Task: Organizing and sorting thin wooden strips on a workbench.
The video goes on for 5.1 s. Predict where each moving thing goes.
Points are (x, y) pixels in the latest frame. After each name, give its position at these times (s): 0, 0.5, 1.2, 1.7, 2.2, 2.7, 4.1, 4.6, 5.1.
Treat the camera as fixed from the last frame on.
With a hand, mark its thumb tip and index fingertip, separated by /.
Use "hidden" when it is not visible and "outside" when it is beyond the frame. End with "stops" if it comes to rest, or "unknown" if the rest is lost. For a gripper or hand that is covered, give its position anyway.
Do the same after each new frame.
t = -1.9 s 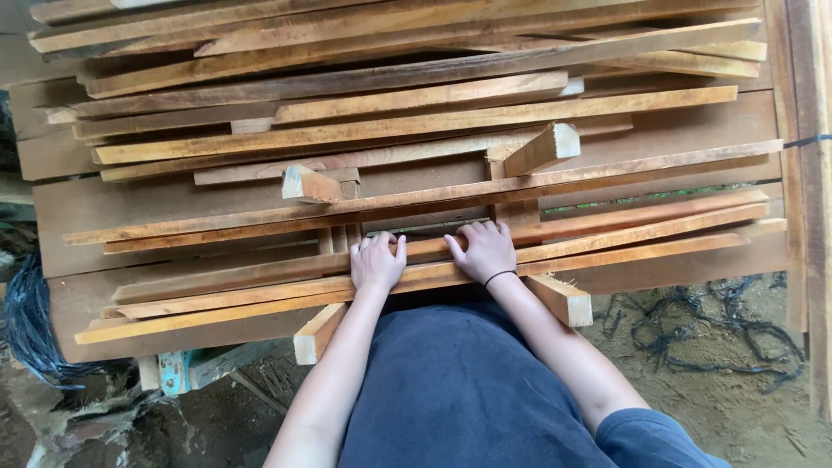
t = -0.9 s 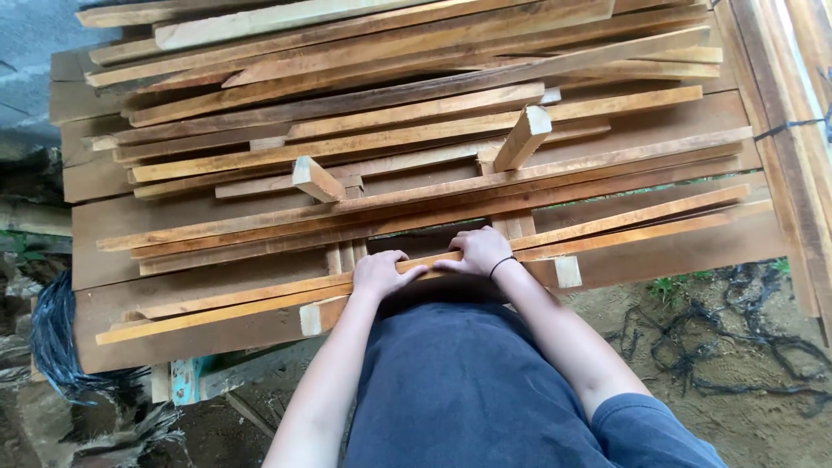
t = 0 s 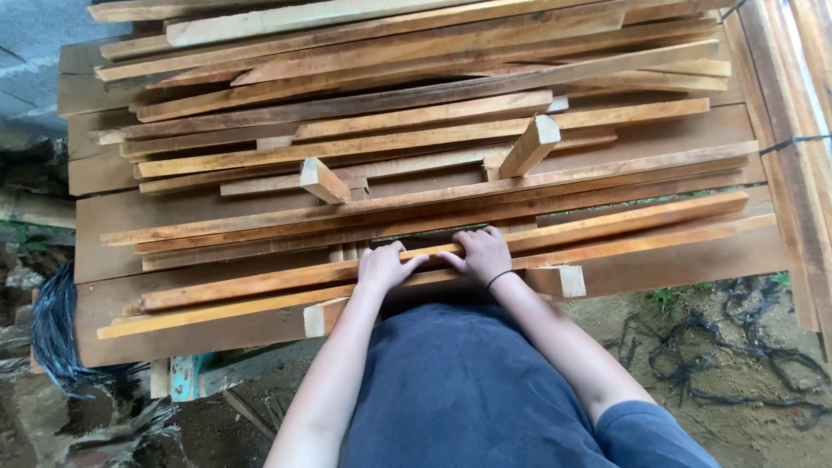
long pale wooden strip: (432, 195) (432, 195) (432, 195) (424, 197) (422, 220) (423, 244) (423, 263) stops
orange wooden strip with angled end: (439, 251) (438, 238) (429, 239) stops
left hand: (423, 258)/(403, 260) (412, 247)/(395, 238) (404, 242)/(397, 243) (405, 243)/(398, 228) (409, 239)/(390, 217) (408, 240)/(397, 241) (424, 279)/(404, 260) (415, 254)/(404, 264) (405, 242)/(398, 240)
right hand: (440, 254)/(455, 239) (448, 247)/(455, 243) (439, 242)/(451, 245) (425, 214)/(434, 183) (435, 232)/(444, 204) (439, 240)/(450, 231) (437, 278)/(446, 251) (435, 252)/(448, 253) (438, 240)/(449, 229)

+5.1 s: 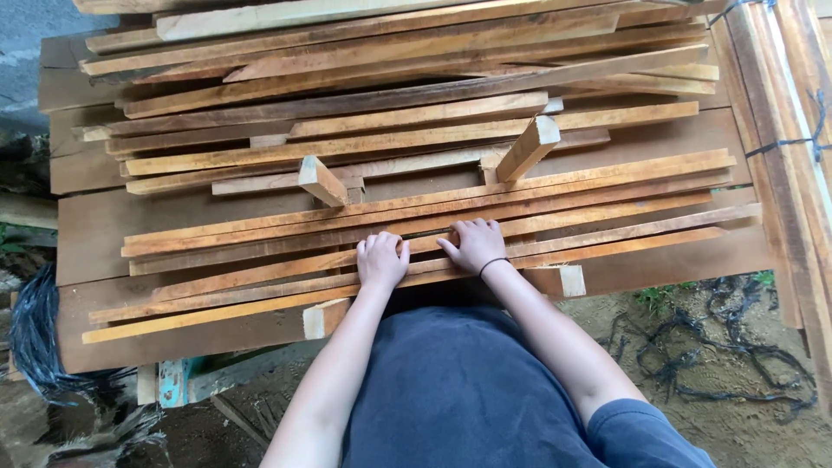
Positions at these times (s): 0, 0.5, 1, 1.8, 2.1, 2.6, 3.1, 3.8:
orange wooden strip with angled end: (429, 243) (428, 242) (429, 223) (432, 200) stops
dark reddish-brown wooden strip: (429, 224) (429, 224) (429, 224) (429, 224) (434, 220) (435, 224) (438, 237) (436, 243)
left hand: (407, 244)/(399, 242) (402, 243)/(396, 234) (412, 247)/(406, 251) (415, 243)/(398, 224) (404, 247)/(401, 223) (399, 236)/(398, 228) (410, 235)/(396, 232) (411, 238)/(398, 247)
right hand: (441, 242)/(452, 231) (448, 250)/(449, 233) (443, 231)/(440, 208) (450, 229)/(456, 213) (455, 226)/(459, 220) (456, 224)/(459, 215) (452, 228)/(464, 225) (447, 238)/(462, 231)

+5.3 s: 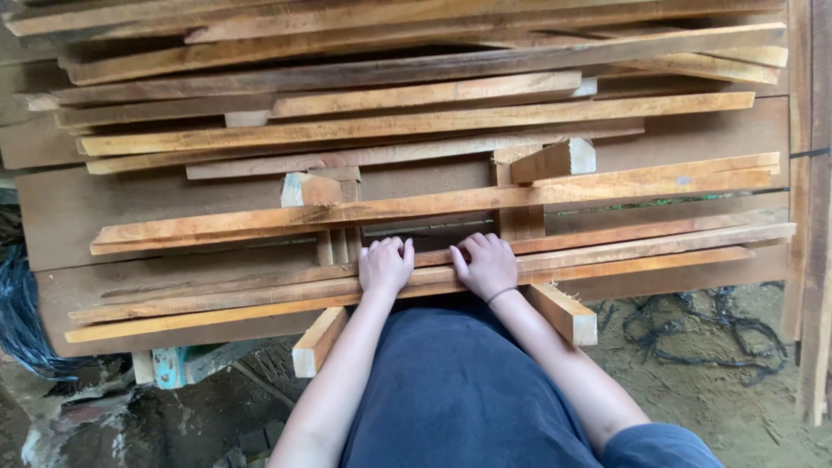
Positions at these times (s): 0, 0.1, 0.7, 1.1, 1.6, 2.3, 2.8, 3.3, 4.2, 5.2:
orange wooden strip with angled end: (432, 204) (432, 204) (432, 204) (432, 204) (432, 204) (429, 212) (428, 247) (427, 260) (427, 260) (429, 275)
dark reddish-brown wooden strip: (434, 257) (433, 257) (432, 273) (433, 283) (431, 272) (438, 282) stops
left hand: (410, 243)/(400, 258) (412, 241)/(402, 256) (410, 244)/(403, 250) (408, 248)/(401, 260) (407, 263)/(406, 254) (393, 231)/(383, 211) (404, 248)/(386, 232) (395, 251)/(389, 253) (386, 242)/(383, 253) (390, 245)/(386, 255)
right hand: (452, 252)/(462, 250) (449, 251)/(462, 245) (448, 256)/(459, 246) (453, 247)/(461, 250) (445, 261)/(454, 246) (458, 228)/(464, 208) (450, 248)/(464, 228) (452, 245)/(460, 241) (449, 250)/(466, 244) (452, 247)/(466, 254)

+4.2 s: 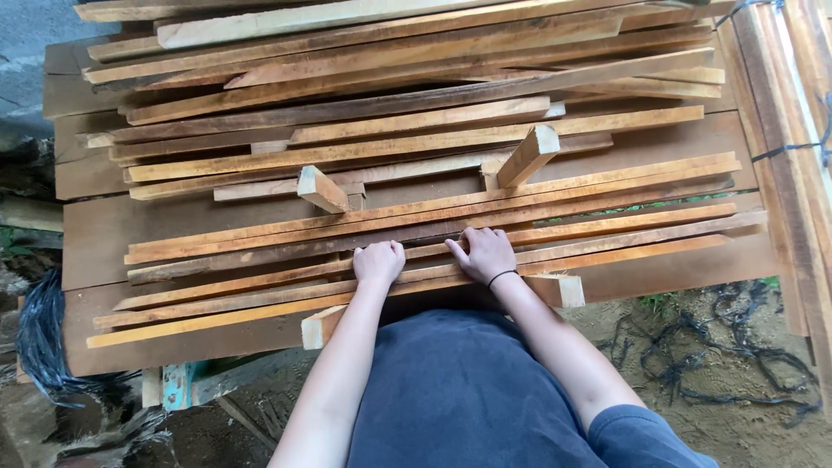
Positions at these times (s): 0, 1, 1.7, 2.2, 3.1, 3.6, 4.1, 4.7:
light orange wooden strip: (432, 216) (432, 216) (432, 216) (437, 220) (435, 229) (437, 241) (436, 255) (434, 259)
left hand: (393, 244)/(390, 258) (396, 245)/(392, 256) (404, 243)/(398, 241) (408, 245)/(399, 230) (419, 248)/(391, 218) (412, 245)/(397, 239) (406, 246)/(396, 255) (405, 249)/(398, 255)
right hand: (449, 245)/(466, 243) (451, 243)/(466, 251) (448, 236)/(455, 219) (422, 218)/(442, 205) (437, 241)/(439, 216) (448, 242)/(457, 227) (449, 247)/(465, 243) (449, 252)/(459, 244)

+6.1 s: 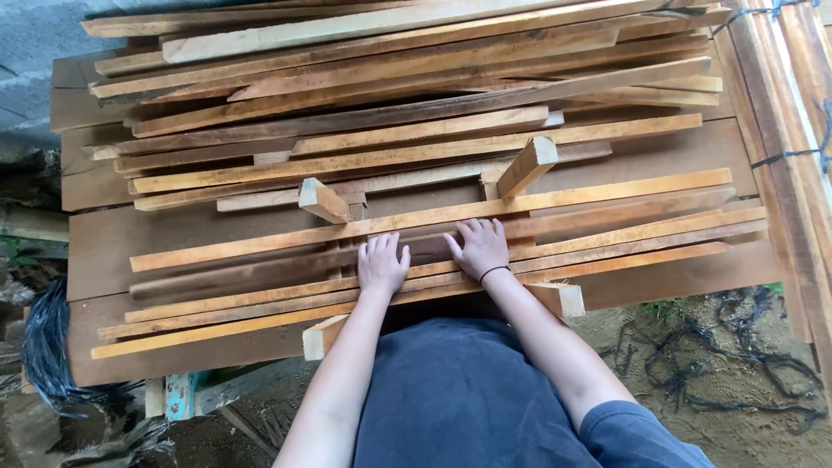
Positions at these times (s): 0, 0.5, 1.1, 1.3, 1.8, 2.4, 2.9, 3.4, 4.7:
orange wooden strip: (432, 217) (432, 217) (423, 217) (424, 228) (425, 244) (424, 252) (427, 255) (420, 248) (422, 247)
left hand: (405, 248)/(397, 235) (402, 238)/(398, 251) (412, 231)/(388, 211) (410, 228)/(393, 233) (404, 236)/(393, 250) (408, 274)/(393, 249) (410, 267)/(391, 242) (410, 263)/(394, 250) (407, 258)/(397, 251)
right hand: (448, 238)/(458, 226) (445, 234)/(460, 245) (439, 220)/(456, 202) (440, 220)/(458, 219) (452, 231)/(458, 226) (449, 255)/(456, 240) (439, 274)/(456, 246) (439, 266)/(455, 242) (445, 261)/(457, 238)

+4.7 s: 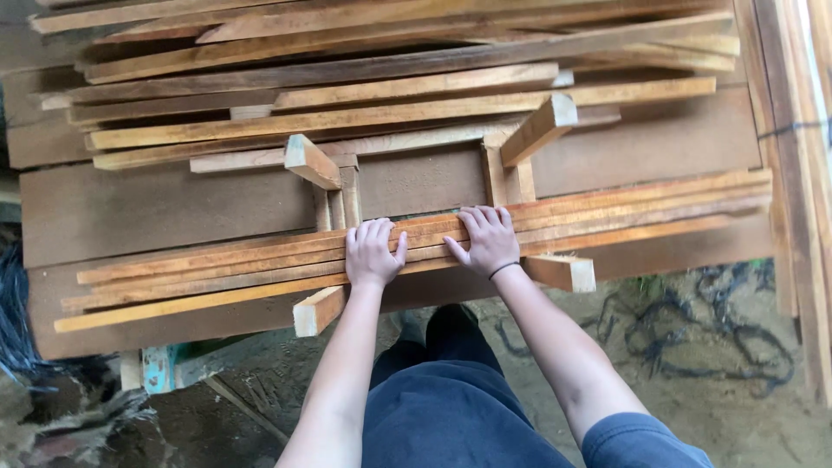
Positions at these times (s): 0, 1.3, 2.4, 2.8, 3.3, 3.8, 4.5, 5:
yellow-orange wooden strip: (406, 268) (406, 268) (406, 271) (403, 225) (400, 222) (400, 222) (409, 249) (415, 284)
long pale wooden strip: (419, 254) (419, 254) (416, 256) (412, 211) stops
light orange wooden strip: (424, 241) (424, 241) (421, 243) (414, 198) stops
orange wooden strip: (424, 226) (425, 229) (421, 229) (414, 187) (421, 184) stops
left hand: (404, 235)/(392, 226) (403, 240)/(395, 231) (401, 266)/(379, 278) (393, 204)/(372, 228) (412, 247)/(399, 234) (396, 258)/(390, 226) (394, 263)/(395, 245) (390, 301)/(390, 281)
right hand: (446, 239)/(459, 214) (455, 234)/(458, 222) (481, 261)/(482, 269) (460, 199)/(467, 210) (463, 219)/(483, 225) (461, 251)/(468, 218) (476, 250)/(476, 230) (483, 284)/(481, 266)

